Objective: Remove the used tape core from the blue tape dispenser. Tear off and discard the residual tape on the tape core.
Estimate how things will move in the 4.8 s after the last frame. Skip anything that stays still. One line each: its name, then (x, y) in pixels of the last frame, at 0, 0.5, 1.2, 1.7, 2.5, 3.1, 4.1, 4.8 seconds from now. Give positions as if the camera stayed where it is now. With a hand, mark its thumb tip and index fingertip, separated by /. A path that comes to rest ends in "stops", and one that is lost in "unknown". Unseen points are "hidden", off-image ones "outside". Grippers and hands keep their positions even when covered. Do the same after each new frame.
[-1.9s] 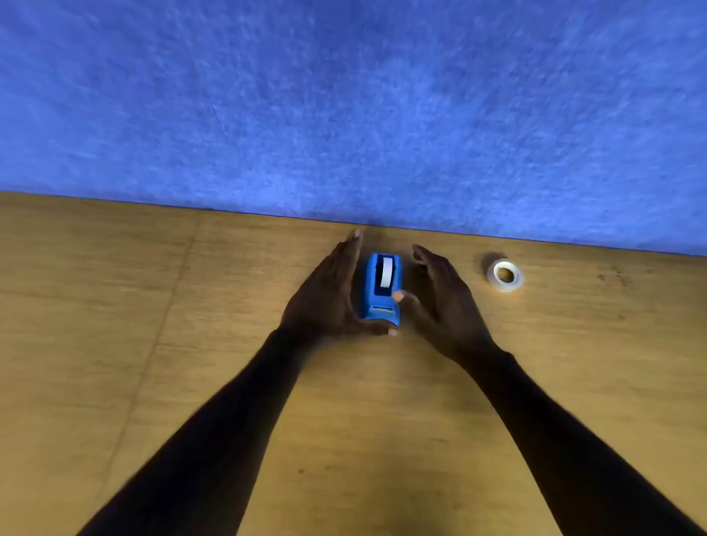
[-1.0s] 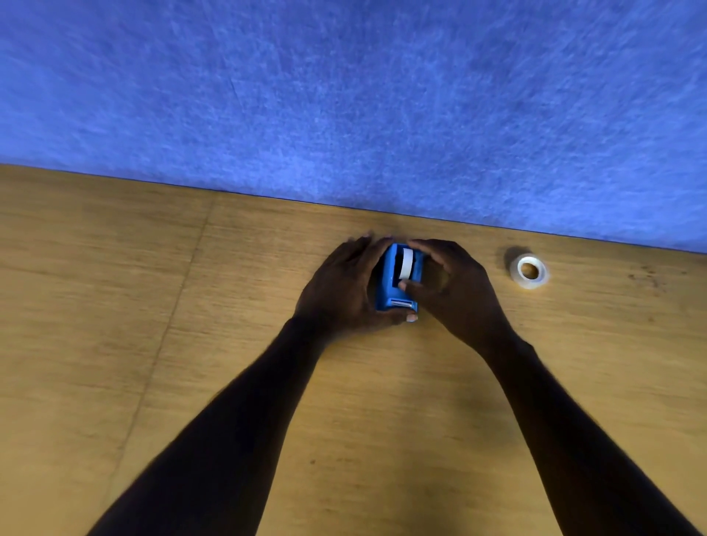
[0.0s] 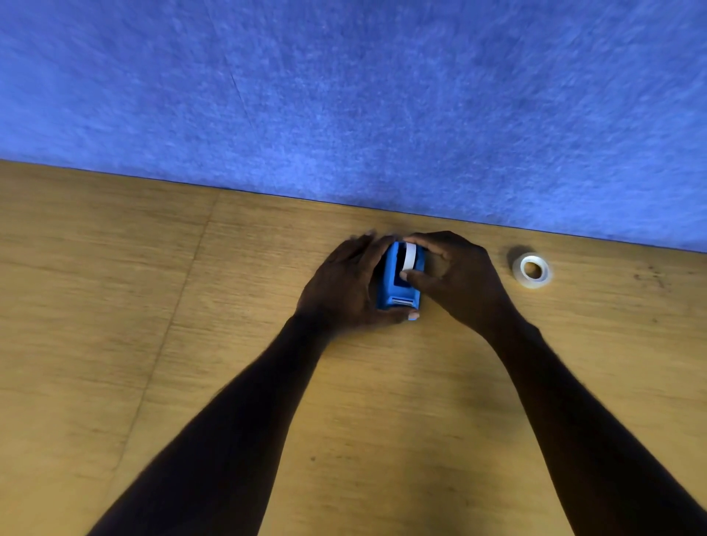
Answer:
white used tape core: (410, 257) (411, 258) (411, 257) (419, 244) (525, 223) hidden hidden hidden
black plastic spindle: (403, 257) (404, 258) (404, 257) (412, 244) (519, 221) hidden hidden hidden
left hand: (416, 312)/(390, 232) (415, 310)/(391, 231) (416, 310)/(391, 231) (416, 313)/(390, 230) (454, 210)/(482, 215) unknown
right hand: (404, 273)/(404, 235) (405, 273)/(406, 235) (406, 271)/(404, 236) (411, 256)/(416, 226) (509, 248)/(541, 204) unknown

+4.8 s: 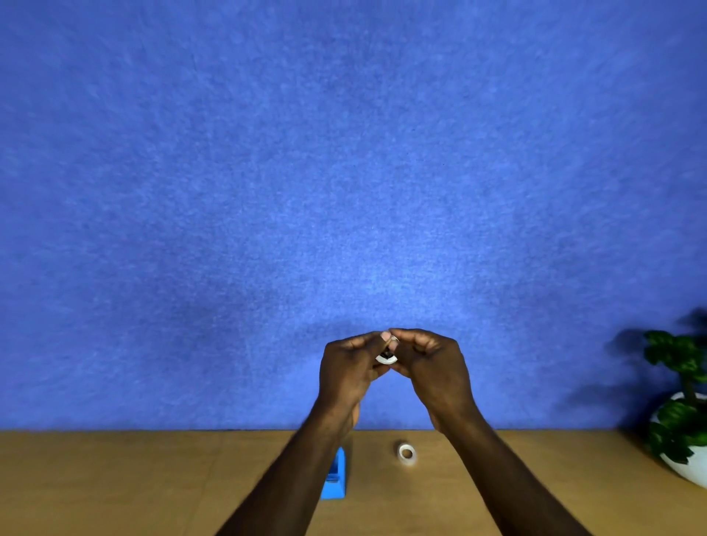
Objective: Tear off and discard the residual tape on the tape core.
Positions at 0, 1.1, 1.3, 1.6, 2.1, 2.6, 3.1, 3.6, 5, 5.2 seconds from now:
white used tape core: (387, 350) (388, 346) (387, 344) (384, 344) (385, 346) (384, 351) (384, 350) (388, 349) (374, 439) (373, 441)
black plastic spindle: (387, 353) (387, 346) (387, 345) (384, 344) (385, 346) (384, 351) (384, 350) (388, 350) (437, 437) (437, 436)
left hand: (389, 332)/(397, 337) (388, 342)/(398, 335) (387, 338)/(398, 336) (381, 339)/(393, 333) (382, 339)/(393, 335) (380, 348)/(391, 344) (378, 349)/(380, 338) (399, 358)/(402, 342) (369, 441)/(365, 430) (370, 443)/(365, 435)
right hand: (390, 338)/(384, 332) (390, 341)/(387, 332) (394, 337)/(388, 329) (390, 336)/(384, 330) (388, 334)/(383, 332) (390, 342)/(385, 340) (397, 347)/(384, 341) (398, 355)/(389, 342) (445, 440)/(435, 431) (445, 437)/(436, 430)

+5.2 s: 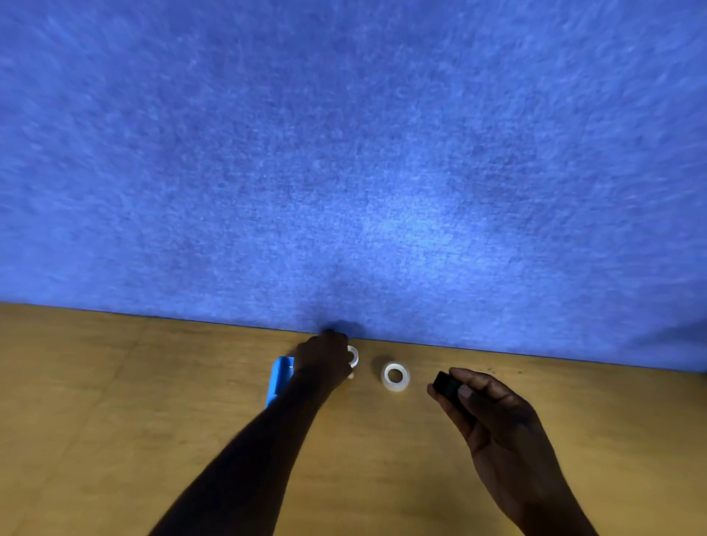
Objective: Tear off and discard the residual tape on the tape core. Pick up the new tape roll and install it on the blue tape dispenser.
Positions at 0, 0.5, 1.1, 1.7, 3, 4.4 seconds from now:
black plastic spindle: (447, 386) (417, 382) (347, 379) (337, 374) (312, 314) (286, 361)
clear tape roll: (395, 377) (395, 377) (395, 377) (394, 375) (324, 313) (291, 362)
left hand: (343, 358)/(339, 345) (377, 357)/(368, 329) (347, 390)/(347, 366) (340, 381)/(332, 362) (316, 311)/(330, 293) (285, 422)/(277, 341)
right hand: (462, 391)/(448, 376) (428, 380)/(417, 369) (386, 376)/(384, 363) (387, 381)/(394, 354) (320, 350)/(316, 276) (283, 377)/(292, 347)

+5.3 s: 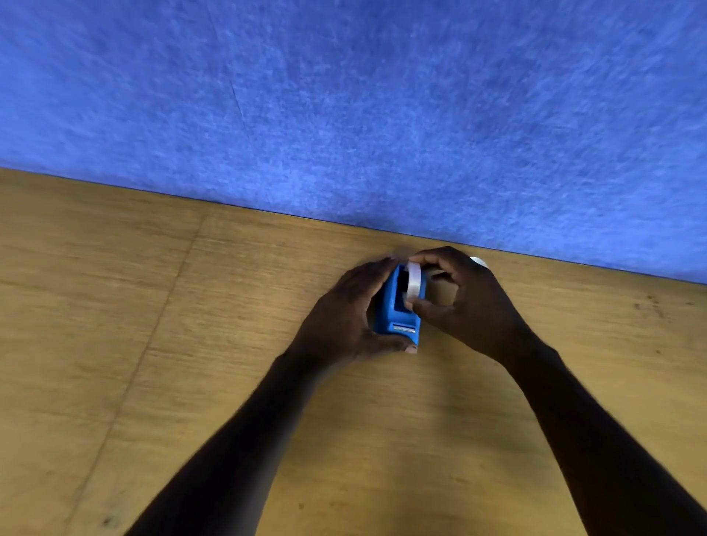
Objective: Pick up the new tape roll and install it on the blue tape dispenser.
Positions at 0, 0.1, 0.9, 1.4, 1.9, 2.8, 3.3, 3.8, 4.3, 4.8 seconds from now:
left hand: (411, 349)/(392, 255) (411, 349)/(392, 255) (404, 308)/(389, 250) (388, 290)/(401, 261) (398, 295)/(399, 259) (396, 292)/(397, 259) (402, 299)/(401, 260) stops
right hand: (404, 304)/(408, 259) (403, 303)/(407, 258) (404, 305)/(413, 256) (414, 295)/(416, 274) (414, 295)/(416, 275) (413, 297)/(412, 280) (414, 290)/(413, 278) (409, 294)/(408, 276) (414, 287)/(412, 277) (417, 285)/(409, 273)

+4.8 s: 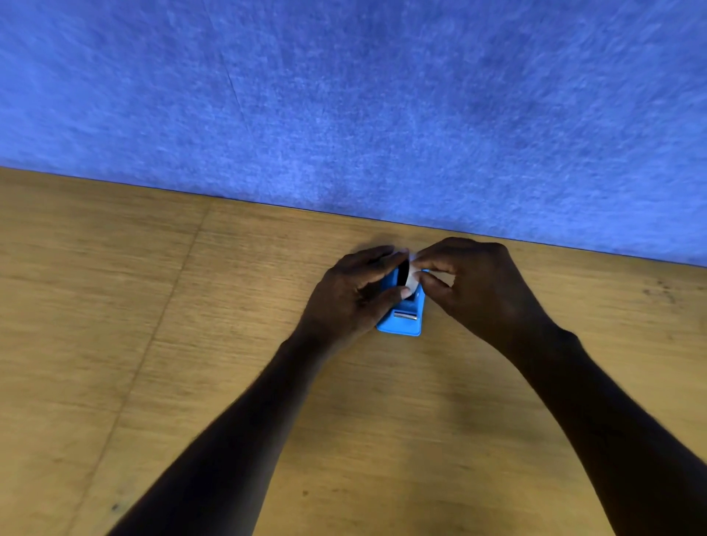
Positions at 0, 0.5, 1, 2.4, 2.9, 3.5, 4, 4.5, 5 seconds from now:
right hand: (419, 272)/(411, 260) (422, 272)/(415, 267) (421, 280)/(416, 266) (425, 249)/(421, 251) (440, 235)/(433, 238) (430, 250)/(421, 245) (420, 257)/(413, 254) (426, 253)/(423, 259) (422, 261)/(417, 264)

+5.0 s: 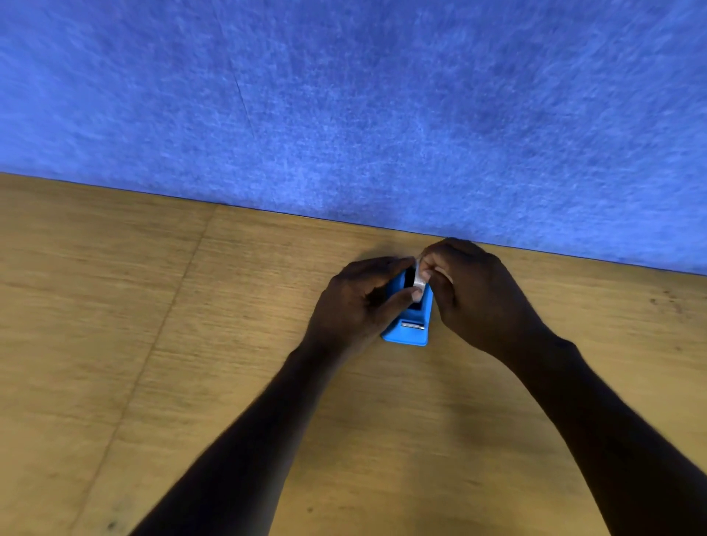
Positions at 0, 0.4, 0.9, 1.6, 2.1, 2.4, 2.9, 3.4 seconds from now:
left hand: (416, 287)/(413, 259) (416, 288)/(414, 257) (416, 295)/(412, 251) (407, 287)/(407, 255) (407, 281)/(411, 258) (415, 288)/(411, 255) (417, 293)/(408, 254) (413, 293)/(403, 247)
right hand: (428, 270)/(424, 272) (430, 253)/(426, 257) (433, 247)/(429, 255) (430, 277)/(423, 277) (423, 320)/(420, 317) (425, 325)/(423, 322) (415, 328)/(416, 329) (413, 332)/(417, 323)

